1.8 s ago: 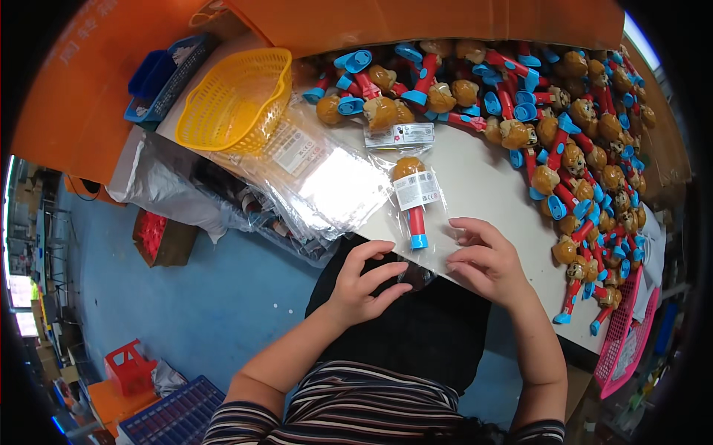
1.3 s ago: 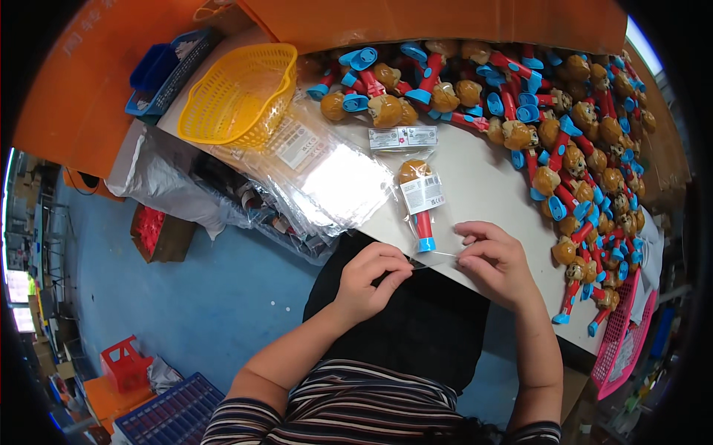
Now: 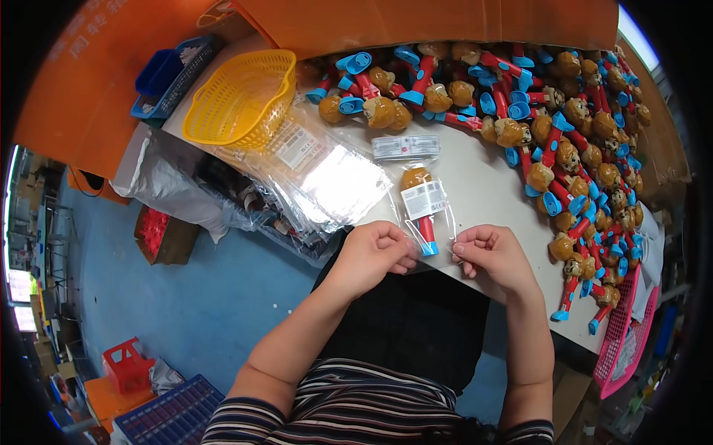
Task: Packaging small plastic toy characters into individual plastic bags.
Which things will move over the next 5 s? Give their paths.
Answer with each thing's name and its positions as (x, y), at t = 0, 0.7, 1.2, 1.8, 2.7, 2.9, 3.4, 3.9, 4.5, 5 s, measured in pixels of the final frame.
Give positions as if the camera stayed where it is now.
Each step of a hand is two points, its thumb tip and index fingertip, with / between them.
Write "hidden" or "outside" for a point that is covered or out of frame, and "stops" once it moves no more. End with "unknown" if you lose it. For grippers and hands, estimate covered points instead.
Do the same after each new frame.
toy figure packaged in a clear bag: (421, 205) (426, 204) (426, 207) (213, 217) hidden hidden hidden hidden hidden hidden
clear plastic bag with label: hidden hidden hidden hidden (313, 161) (346, 173) (349, 182) (380, 174) (397, 183) (401, 187)
red toy figure with brown head and blue feet: (556, 190) (556, 190) (556, 190) (556, 190) (556, 190) (556, 190) (556, 190) (556, 190) (553, 191) (535, 249)
left hand: (411, 242)/(410, 247) (409, 258)/(394, 245) (422, 256)/(406, 233) (218, 242)/(219, 239) (336, 182)/(333, 174) (376, 210)/(376, 200) (404, 234)/(390, 196) (407, 233)/(409, 217) (422, 235)/(425, 229) (429, 237)/(430, 235)
right hand: (456, 249)/(452, 243) (457, 250)/(454, 246) (434, 261)/(429, 255) (467, 254)/(459, 253) (452, 247)/(444, 248) (405, 209)/(396, 210) (396, 200)/(397, 214) (471, 209)/(473, 226) (568, 210)/(587, 194) (556, 271)/(564, 254)

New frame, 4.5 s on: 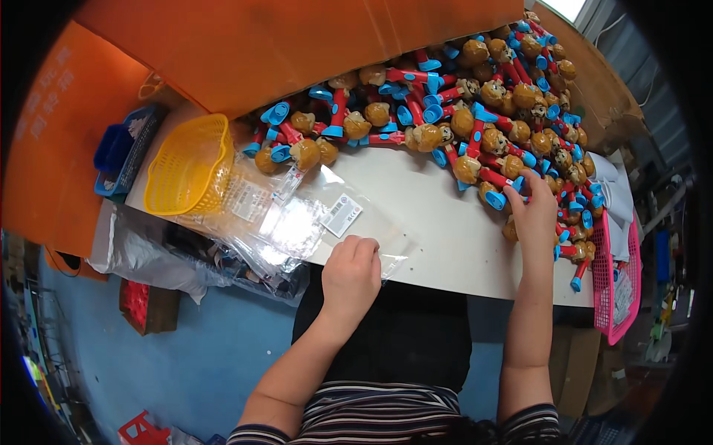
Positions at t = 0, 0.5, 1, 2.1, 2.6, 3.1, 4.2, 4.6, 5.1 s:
red toy figure with brown head and blue feet: (489, 176) (481, 236) (447, 235) (436, 237) (431, 242) (439, 235) (426, 254) (430, 253) (435, 248)
right hand: (511, 188)/(526, 167) (511, 249)/(515, 230) (468, 264)/(484, 268) (449, 274)/(472, 262) (452, 273)/(462, 278) (464, 258)/(465, 249) (436, 282)/(456, 275) (440, 283)/(459, 275) (467, 259)/(455, 263)

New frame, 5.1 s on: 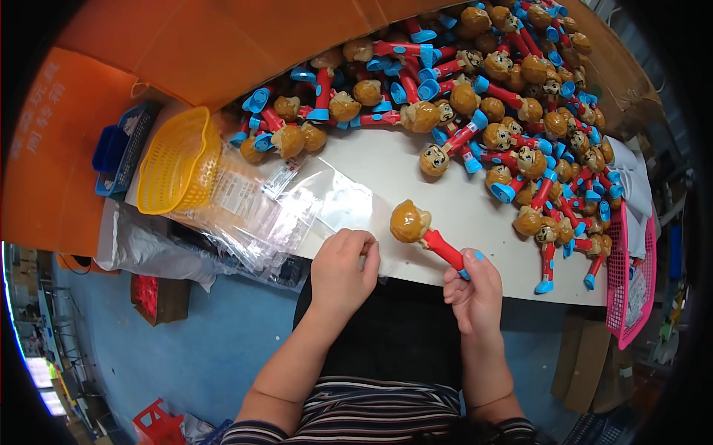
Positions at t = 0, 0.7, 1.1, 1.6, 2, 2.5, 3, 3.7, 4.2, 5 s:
clear plastic bag with label: (330, 209) (338, 200) (345, 206) (359, 186) (349, 214) (363, 199) (348, 210) (347, 200) (370, 204) (384, 207)
red toy figure with brown head and blue feet: (433, 240) (414, 250) (415, 255) (417, 263) (419, 244) (436, 267) (413, 265) (397, 243) (384, 218) (390, 211)
left hand: (373, 246)/(369, 243) (377, 236)/(373, 232) (386, 238)/(384, 235) (376, 237)/(372, 232) (395, 251)/(393, 245) (392, 252)/(390, 243) (398, 248)/(395, 240) (387, 243)/(385, 234) (410, 274)/(407, 256) (431, 262)/(434, 242)
right hand: (471, 252)/(458, 256) (446, 285)/(438, 274) (432, 286)/(436, 279) (430, 294)/(432, 291) (433, 269)/(441, 264) (445, 318)/(447, 302) (430, 294)/(430, 266) (416, 278)/(427, 258) (414, 270)/(425, 254) (424, 255)/(434, 229)

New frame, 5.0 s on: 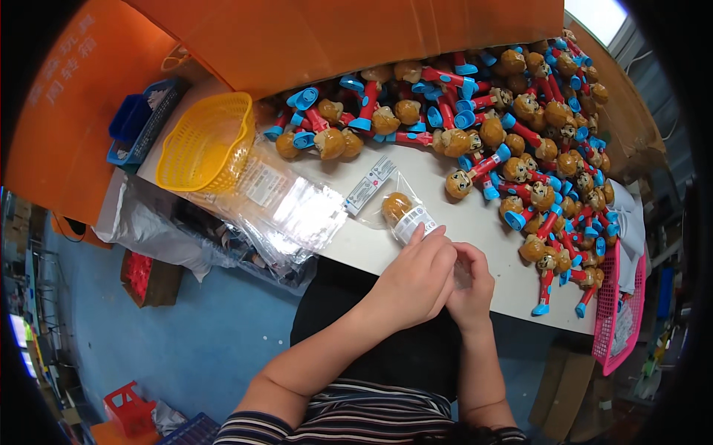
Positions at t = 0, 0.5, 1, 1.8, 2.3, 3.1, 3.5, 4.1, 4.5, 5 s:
clear plastic bag with label: (408, 219) (411, 239) (394, 217) (386, 232) (387, 232) (392, 232) (392, 229) (393, 225) (392, 224) (390, 239)
red toy figure with brown head and blue feet: (412, 224) (414, 242) (401, 227) (390, 234) (390, 233) (396, 235) (396, 232) (397, 228) (397, 227) (394, 244)
left hand: (446, 275)/(452, 257) (359, 202)/(341, 187) (435, 284)/(436, 231) (393, 302)/(392, 270) (386, 306)/(396, 299) (390, 307)/(400, 308) (389, 302)/(399, 304) (389, 300)/(398, 301) (389, 298)/(400, 301) (382, 293)/(391, 299)
right hand: (437, 269)/(450, 246) (442, 280)/(464, 255) (427, 284)/(444, 259) (435, 290)/(441, 263) (444, 287)/(436, 283) (411, 315)/(403, 303) (412, 322)/(408, 314) (404, 311)/(399, 299) (406, 312)/(403, 304) (427, 339)/(432, 332)

